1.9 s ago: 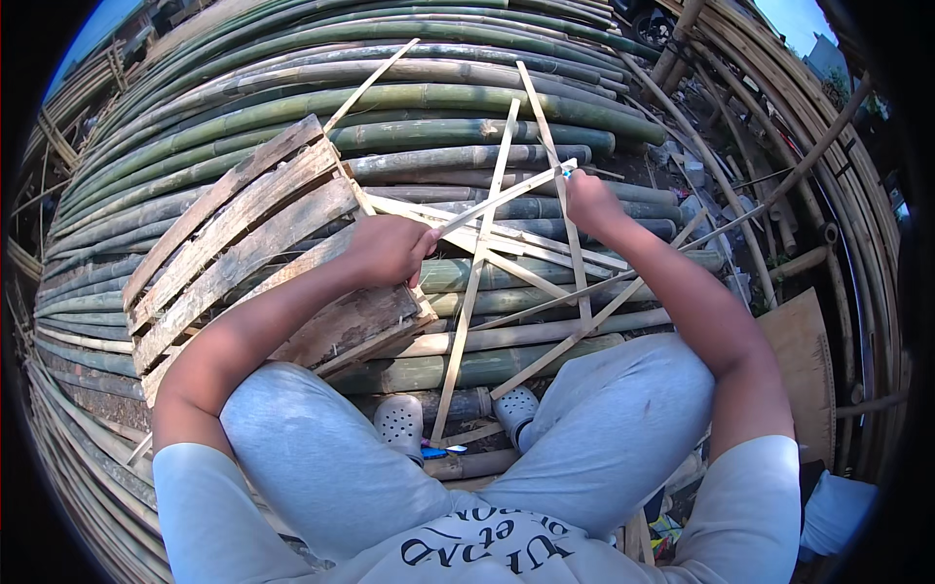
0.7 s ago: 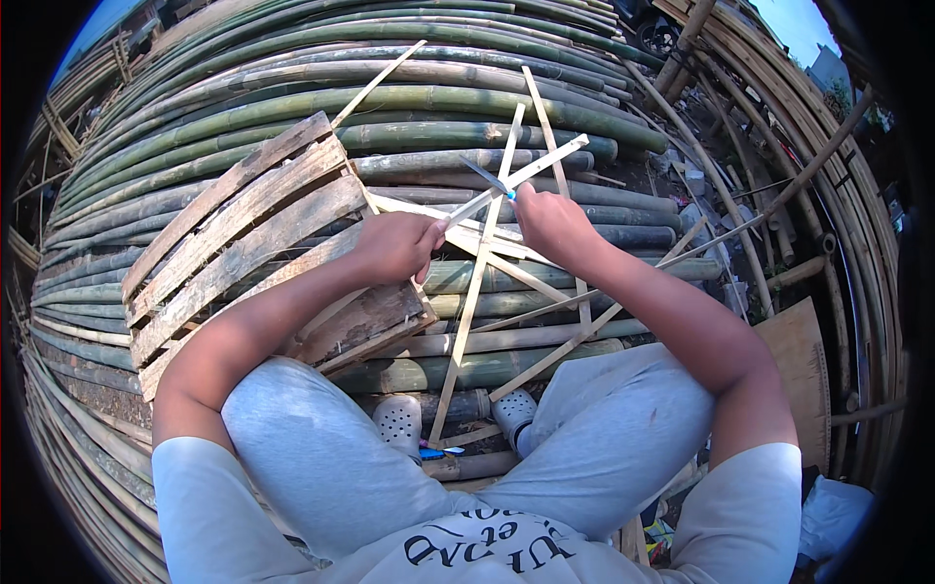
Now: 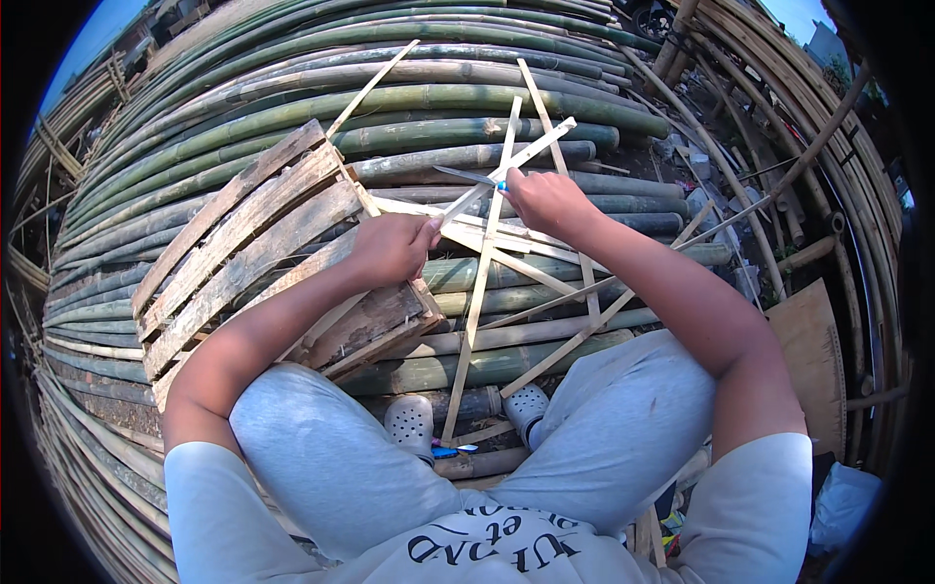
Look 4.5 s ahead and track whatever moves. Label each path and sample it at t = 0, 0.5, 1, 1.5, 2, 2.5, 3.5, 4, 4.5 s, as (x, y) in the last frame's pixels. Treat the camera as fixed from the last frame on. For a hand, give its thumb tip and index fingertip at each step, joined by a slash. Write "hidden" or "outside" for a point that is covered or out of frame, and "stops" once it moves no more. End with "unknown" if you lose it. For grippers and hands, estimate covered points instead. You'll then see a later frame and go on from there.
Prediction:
knife with blue handle: (491, 182) (482, 194) (491, 183) (530, 174) (482, 191) (498, 181) (570, 164) (480, 191) (502, 188)
right hand: (504, 191)/(523, 187) (494, 207)/(513, 207) (503, 194)/(523, 189) (539, 187)/(553, 194) (494, 207)/(511, 208) (508, 191)/(526, 196) (563, 170)/(574, 181) (491, 201)/(510, 201) (513, 194)/(530, 205)

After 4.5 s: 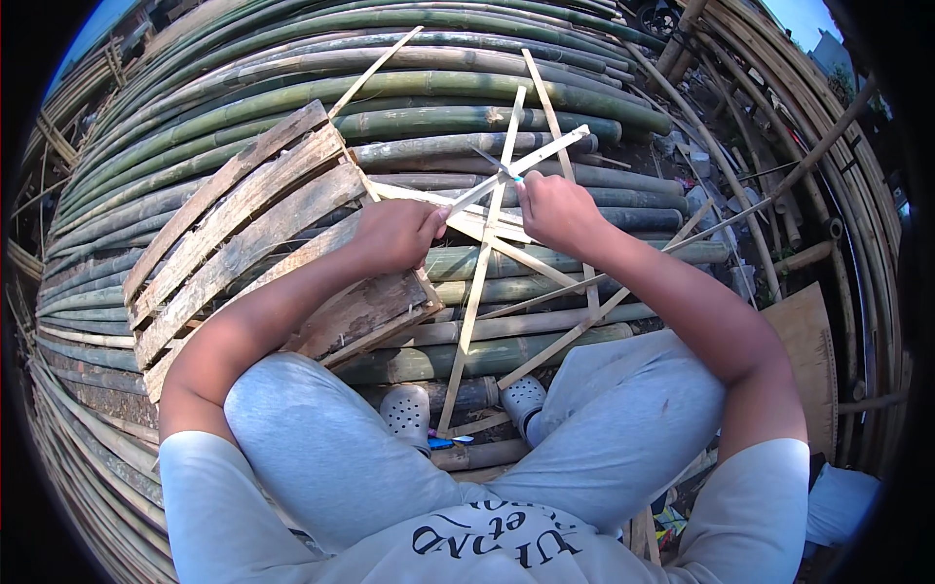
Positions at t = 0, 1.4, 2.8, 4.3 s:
knife with blue handle: (513, 175) (621, 60) (276, 106) (381, 162)
long thin bamboo strip with a knot: (397, 242) (402, 125) (121, 203) (298, 245)
left hand: (448, 210)/(431, 239) (418, 133)/(398, 138) (151, 208)/(167, 225) (179, 333)/(179, 321)
right hand: (524, 182)/(541, 194) (596, 83)/(632, 64) (272, 160)/(300, 151) (398, 202)/(419, 182)

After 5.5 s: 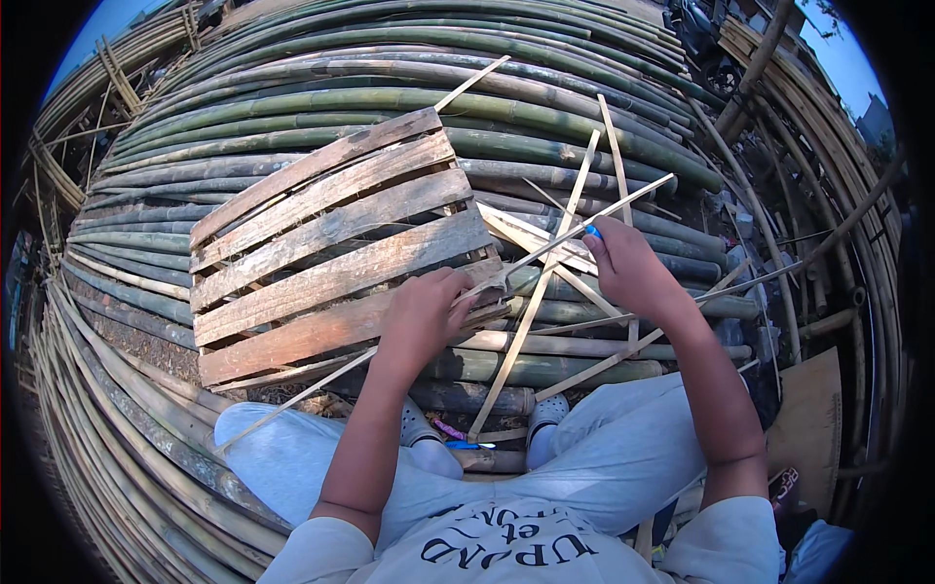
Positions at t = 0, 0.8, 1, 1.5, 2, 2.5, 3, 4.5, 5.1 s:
knife with blue handle: (581, 223) (577, 273) (582, 267) (568, 273) (562, 283) (540, 279) (524, 283) (568, 264) (593, 238)
long thin bamboo strip with a knot: (494, 279) (519, 286) (515, 283) (511, 295) (509, 274) (508, 284) (504, 284) (472, 298) (468, 293)
left hand: (471, 299)/(466, 287) (505, 304)/(512, 268) (508, 296)/(514, 274) (489, 308)/(472, 312) (488, 288)/(471, 297) (482, 295)/(464, 300) (485, 298)/(467, 298) (445, 309)/(425, 312) (471, 302)/(475, 271)
right hand: (581, 243)/(594, 241) (579, 280)/(581, 296) (583, 271)/(583, 288) (573, 280)/(573, 290) (564, 289)/(566, 296) (546, 292)/(555, 297) (530, 297)/(548, 296) (559, 261)/(568, 292) (575, 240)/(575, 266)

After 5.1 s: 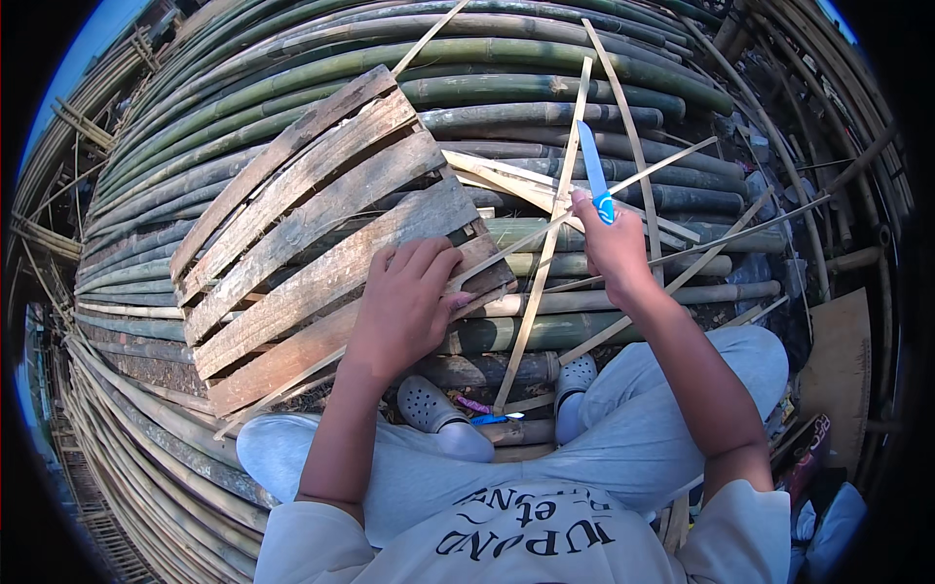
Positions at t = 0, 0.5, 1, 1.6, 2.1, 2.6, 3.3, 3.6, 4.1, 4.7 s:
knife with blue handle: (599, 190) (627, 174) (536, 258) (534, 255) (531, 253) (564, 221) (555, 244) (586, 224) (619, 184) (669, 159)
long thin bamboo strip with a knot: (456, 282) (485, 269) (484, 268) (487, 262) (489, 259) (494, 268) stops
left hand: (460, 293)/(458, 257) (478, 281)/(477, 229) (472, 281)/(474, 247) (470, 280)/(453, 270) (471, 279)/(477, 234) (477, 280)/(466, 279) (476, 279)/(460, 280) (474, 283)/(457, 281) (470, 287)/(457, 284) (467, 286)/(458, 281)
right hand: (576, 195)/(581, 226) (606, 175)/(605, 204) (537, 271)/(558, 280) (540, 272)/(562, 273) (536, 271)/(557, 274) (562, 242)/(585, 254) (577, 249)/(599, 252) (598, 238)/(619, 239) (624, 200)/(640, 210) (672, 171)/(682, 182)

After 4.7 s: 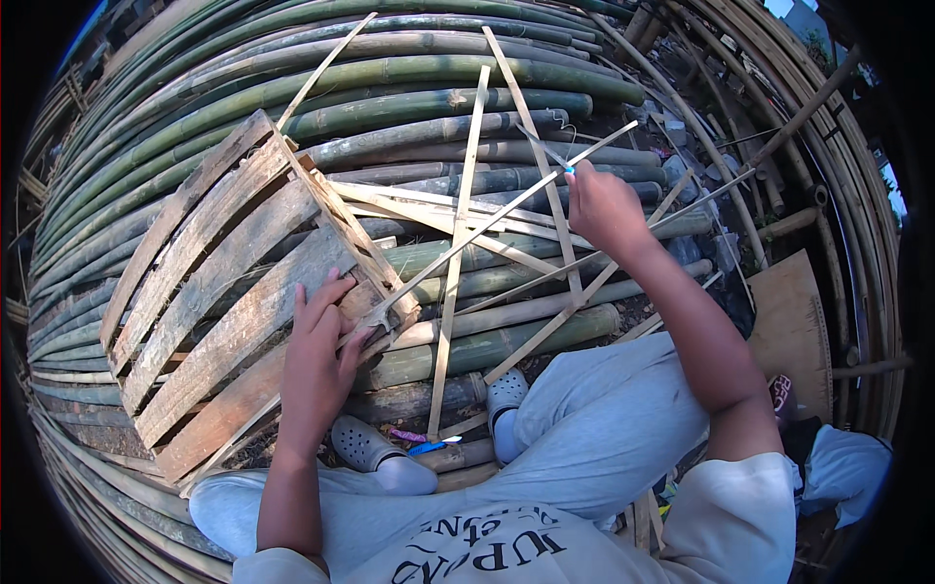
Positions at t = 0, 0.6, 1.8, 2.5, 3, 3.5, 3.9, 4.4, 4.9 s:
knife with blue handle: (564, 165) (559, 177) (625, 248) (428, 292) (417, 297) (451, 257) (448, 262) (524, 183) (543, 180)
right hand: (567, 178)/(580, 186) (570, 191)/(585, 192) (639, 240)/(646, 246) (436, 308)/(462, 307) (423, 316)/(453, 308) (458, 276)/(483, 280) (456, 284)/(483, 284) (530, 201)/(551, 204) (548, 194)/(565, 205)

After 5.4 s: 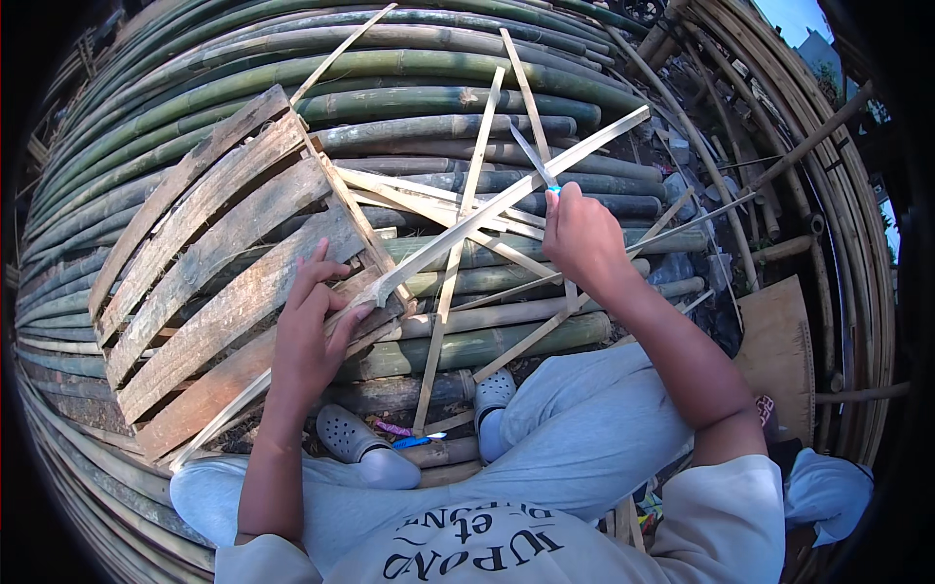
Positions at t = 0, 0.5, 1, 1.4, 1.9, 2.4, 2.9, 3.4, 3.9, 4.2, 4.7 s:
knife with blue handle: (548, 180) (566, 173) (557, 180) (561, 183) (567, 177) (473, 248) (514, 221) (571, 175) (515, 212) (564, 174) (548, 179)
long thin bamboo strip with a knot: (378, 291) (373, 316) (368, 317) (382, 306) (377, 295) (377, 293) (375, 298) (382, 294) (376, 293) stops
left hand: (359, 311)/(339, 314) (356, 335)/(328, 342) (374, 336)/(373, 268) (386, 334)/(395, 278) (383, 304)/(394, 268) (382, 295)/(369, 300) (381, 295)/(365, 302) (382, 294)/(365, 304) (376, 295)/(358, 306) (377, 293)/(355, 305) (373, 294)/(351, 308)
right hand: (549, 197)/(565, 216) (541, 178)/(562, 217) (533, 184)/(550, 223) (539, 186)/(557, 222) (553, 170)/(566, 203) (482, 264)/(508, 261) (521, 237)/(543, 235) (573, 189)/(591, 203) (519, 227)/(542, 234) (564, 187)/(581, 195) (555, 192)/(573, 203)

